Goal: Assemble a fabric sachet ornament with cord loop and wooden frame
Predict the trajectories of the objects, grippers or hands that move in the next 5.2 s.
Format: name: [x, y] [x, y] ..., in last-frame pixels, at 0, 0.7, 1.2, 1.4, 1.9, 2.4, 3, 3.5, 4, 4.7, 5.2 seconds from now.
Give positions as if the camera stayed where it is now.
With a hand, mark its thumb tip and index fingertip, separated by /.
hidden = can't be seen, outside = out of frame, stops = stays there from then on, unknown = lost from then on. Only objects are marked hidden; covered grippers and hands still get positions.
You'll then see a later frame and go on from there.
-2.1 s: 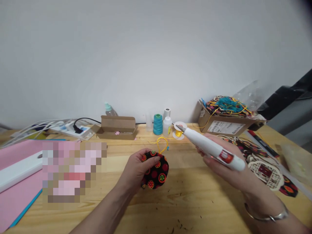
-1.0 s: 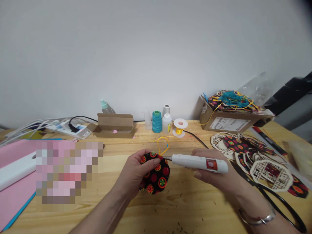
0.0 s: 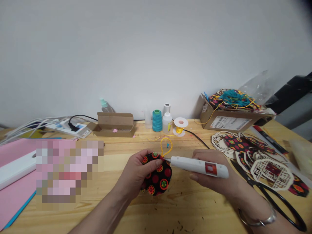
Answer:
white hot glue gun: [197, 166] [199, 165] [198, 165] [198, 166] [200, 167] [201, 164] [198, 167] [201, 159] [183, 164] [186, 158] [186, 158]
left hand: [163, 160]/[159, 158] [163, 160]/[160, 159] [164, 161]/[160, 159] [163, 160]/[160, 160] [163, 161]/[159, 160] [163, 161]/[159, 161] [164, 162]/[158, 161] [159, 157]/[154, 156] [162, 159]/[158, 158] [167, 163]/[163, 163] [166, 162]/[162, 162]
right hand: [188, 174]/[200, 176] [189, 173]/[202, 175] [189, 174]/[201, 176] [189, 174]/[202, 177] [192, 175]/[203, 177] [192, 172]/[201, 175] [189, 174]/[200, 177] [193, 165]/[198, 164] [195, 169]/[182, 158] [170, 152]/[173, 156] [167, 157]/[167, 161]

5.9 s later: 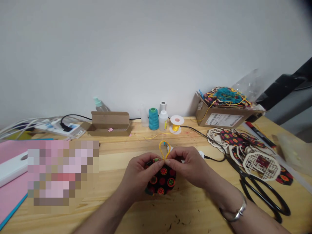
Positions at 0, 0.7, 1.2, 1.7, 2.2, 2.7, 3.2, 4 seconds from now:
black patterned fabric sachet with yellow cord loop: [160, 177] [160, 174] [160, 176] [159, 178] [160, 173] [161, 178] [165, 169] [166, 170]
left hand: [164, 161]/[162, 164] [161, 157]/[161, 160] [162, 159]/[162, 162] [161, 159]/[161, 163] [158, 154]/[161, 159] [162, 160]/[162, 165] [160, 155]/[162, 154] [159, 154]/[163, 156]
right hand: [167, 161]/[168, 167] [165, 156]/[164, 164] [166, 159]/[167, 165] [164, 161]/[165, 167] [165, 157]/[167, 163] [165, 160]/[166, 166] [169, 153]/[170, 159] [168, 152]/[171, 159]

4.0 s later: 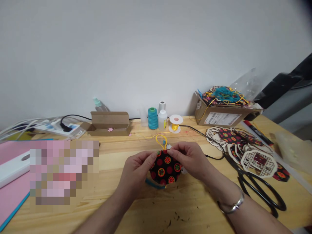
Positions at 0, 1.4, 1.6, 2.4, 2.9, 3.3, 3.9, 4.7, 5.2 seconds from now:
black patterned fabric sachet with yellow cord loop: [165, 168] [164, 175] [163, 171] [169, 183] [171, 183] [162, 162] [166, 164] [167, 172] [166, 173]
left hand: [158, 153]/[162, 155] [164, 160]/[168, 162] [163, 156]/[167, 158] unknown
right hand: [168, 151]/[170, 158] [167, 158]/[172, 167] [167, 152]/[172, 163] [169, 165]/[169, 170] [169, 161]/[165, 159] [166, 159]/[163, 156] [176, 148]/[174, 148] [166, 159]/[164, 158] [168, 161]/[165, 163]

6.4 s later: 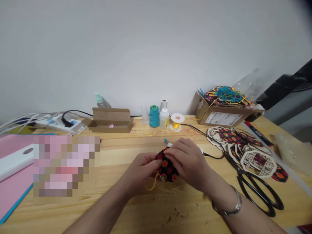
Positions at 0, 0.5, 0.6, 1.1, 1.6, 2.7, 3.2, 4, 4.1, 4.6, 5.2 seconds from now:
black patterned fabric sachet with yellow cord loop: [167, 166] [169, 172] [169, 172] [170, 167] [165, 158] [167, 173] [167, 172] [163, 150] [164, 153] [173, 184] [159, 148]
left hand: [167, 162]/[170, 168] [168, 165]/[168, 174] [168, 165]/[168, 174] [169, 163]/[170, 172] [166, 157]/[170, 161] [164, 163]/[173, 169] [164, 160]/[174, 164] [153, 149]/[160, 143] [154, 152]/[162, 145] [162, 168]/[170, 167] [156, 147]/[162, 146]
right hand: [169, 155]/[165, 155] [169, 156]/[167, 159] [169, 156]/[167, 159] [173, 151]/[170, 154] [167, 172]/[159, 175] [167, 159]/[165, 162] [168, 158]/[166, 161] [182, 138]/[177, 134] [180, 136]/[175, 133] [172, 166]/[173, 169] [169, 144]/[169, 148]

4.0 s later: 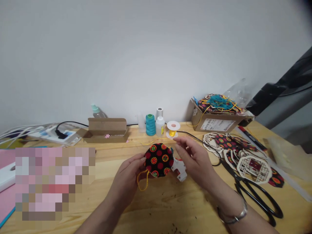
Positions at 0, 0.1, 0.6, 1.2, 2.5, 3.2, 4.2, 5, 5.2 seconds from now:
black patterned fabric sachet with yellow cord loop: [159, 161] [160, 163] [170, 197] [155, 159] [162, 175] [162, 169] [162, 185] stops
left hand: [149, 160]/[157, 153] [150, 163]/[158, 155] [158, 180]/[167, 179] [152, 157]/[158, 156] [158, 165]/[160, 165] [150, 156]/[157, 158] [163, 178]/[168, 175] [162, 180]/[165, 181] [161, 179]/[164, 179]
right hand: [177, 148]/[172, 144] [175, 146]/[170, 142] [168, 177]/[169, 180] [165, 155]/[165, 158] [159, 164]/[158, 166] [163, 160]/[161, 162] [166, 167]/[163, 166] [166, 169]/[164, 170] [168, 164]/[165, 164]

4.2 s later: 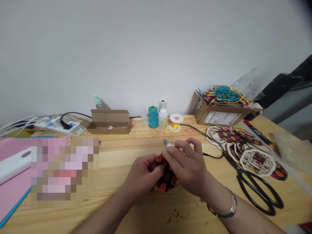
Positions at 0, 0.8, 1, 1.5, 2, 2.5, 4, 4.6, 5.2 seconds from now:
black patterned fabric sachet with yellow cord loop: [165, 174] [165, 175] [165, 173] [160, 161] [164, 169] [164, 171] [164, 152] [168, 177] [164, 159]
left hand: [166, 167]/[171, 165] [165, 169]/[167, 171] [164, 168]/[167, 169] [162, 158]/[164, 157] [164, 165]/[168, 162] [164, 166]/[167, 169] [161, 153]/[162, 148] [167, 170]/[169, 172] [162, 156]/[168, 153]
right hand: [169, 157]/[166, 156] [169, 159]/[167, 160] [171, 154]/[168, 155] [166, 181]/[171, 188] [170, 153]/[166, 152] [170, 155]/[167, 155] [169, 142]/[169, 147] [169, 160]/[167, 161] [169, 145]/[169, 149]

